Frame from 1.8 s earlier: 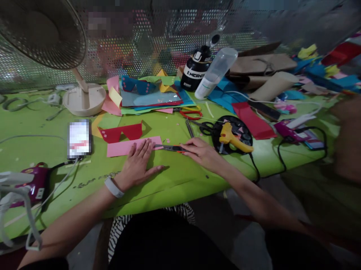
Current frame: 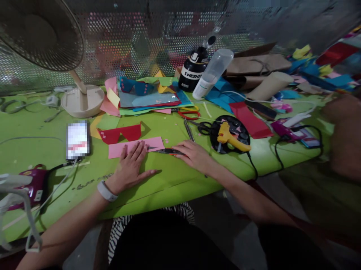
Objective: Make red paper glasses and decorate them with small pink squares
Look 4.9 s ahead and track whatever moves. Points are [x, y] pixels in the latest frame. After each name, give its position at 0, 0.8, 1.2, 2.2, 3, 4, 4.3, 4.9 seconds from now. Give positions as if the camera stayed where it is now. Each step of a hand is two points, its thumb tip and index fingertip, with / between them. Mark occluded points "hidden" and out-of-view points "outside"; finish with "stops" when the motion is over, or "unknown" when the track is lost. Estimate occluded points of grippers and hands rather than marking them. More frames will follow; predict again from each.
orange and black utility knife: [172, 151] [170, 151] [169, 152] [170, 153] [168, 155] [166, 156] stops
pink paper rectangle: [136, 147] [136, 148] [136, 148] [143, 148] stops
left hand: [155, 173]/[151, 145] [156, 173]/[151, 144] [156, 173]/[150, 144] [159, 181]/[153, 149] [153, 176]/[147, 146] [156, 180]/[146, 149] [148, 181]/[140, 151] [149, 184]/[140, 152]
right hand: [176, 155]/[170, 150] [177, 154]/[168, 150] [176, 156]/[168, 152] [178, 156]/[170, 152] [177, 158]/[169, 154] [177, 159]/[168, 154] [175, 160]/[166, 155] [173, 158]/[164, 154]

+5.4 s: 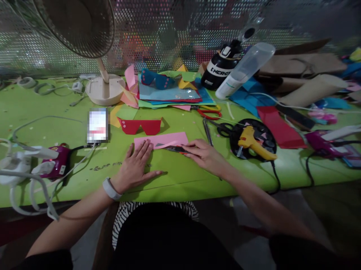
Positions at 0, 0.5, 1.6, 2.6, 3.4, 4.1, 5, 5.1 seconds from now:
orange and black utility knife: [179, 149] [179, 151] [174, 151] [170, 151] [171, 148] [170, 149] [170, 152] [172, 152]
right hand: [187, 153]/[178, 147] [186, 154]/[176, 150] [184, 156]/[175, 150] [179, 154]/[169, 150] [180, 150]/[171, 148] [181, 153]/[170, 149] [180, 156]/[170, 151] [181, 156]/[171, 151]

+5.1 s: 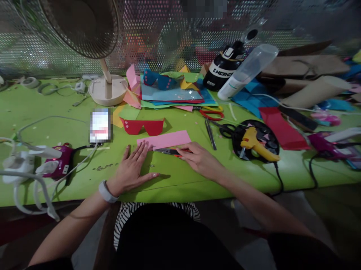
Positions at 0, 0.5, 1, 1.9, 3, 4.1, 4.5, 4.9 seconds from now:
orange and black utility knife: [174, 152] [172, 151] [170, 153] [167, 154] [164, 159] [174, 160] stops
pink paper rectangle: [164, 140] [163, 139] [163, 139] [163, 139] [163, 140] [169, 136] stops
black-handled scissors: [224, 128] [224, 128] [224, 128] [224, 128] [224, 128] [232, 124] [224, 112] [196, 110]
right hand: [183, 156]/[174, 151] [182, 156]/[174, 151] [179, 156]/[169, 152] [176, 158]/[167, 154] [171, 166]/[165, 159] [235, 133]/[235, 123] [220, 127]/[220, 114] [193, 122]/[193, 112]

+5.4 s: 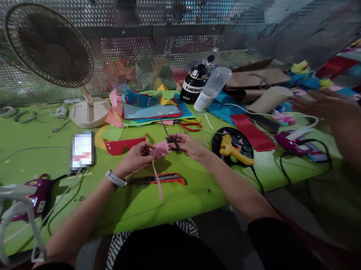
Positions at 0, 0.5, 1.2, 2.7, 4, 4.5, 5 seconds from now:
pink paper rectangle: [160, 150] [154, 157] [156, 152] [153, 158] [150, 159] stops
thin pink paper strip: [157, 177] [157, 155] [154, 170] [134, 170] [132, 166] stops
black-handled scissors: [169, 137] [164, 141] [162, 142] [162, 146] [160, 153] stops
left hand: [157, 158]/[155, 151] [153, 158]/[155, 150] [155, 153]/[151, 151] [153, 152]/[155, 154] [148, 149]/[150, 145] [147, 149]/[150, 145] [146, 146]/[149, 146]
right hand: [170, 146]/[168, 139] [163, 152]/[162, 144] [162, 154]/[161, 145] [164, 154]/[164, 148] [162, 160]/[162, 159] [162, 161]/[162, 159] [163, 158]/[164, 159]

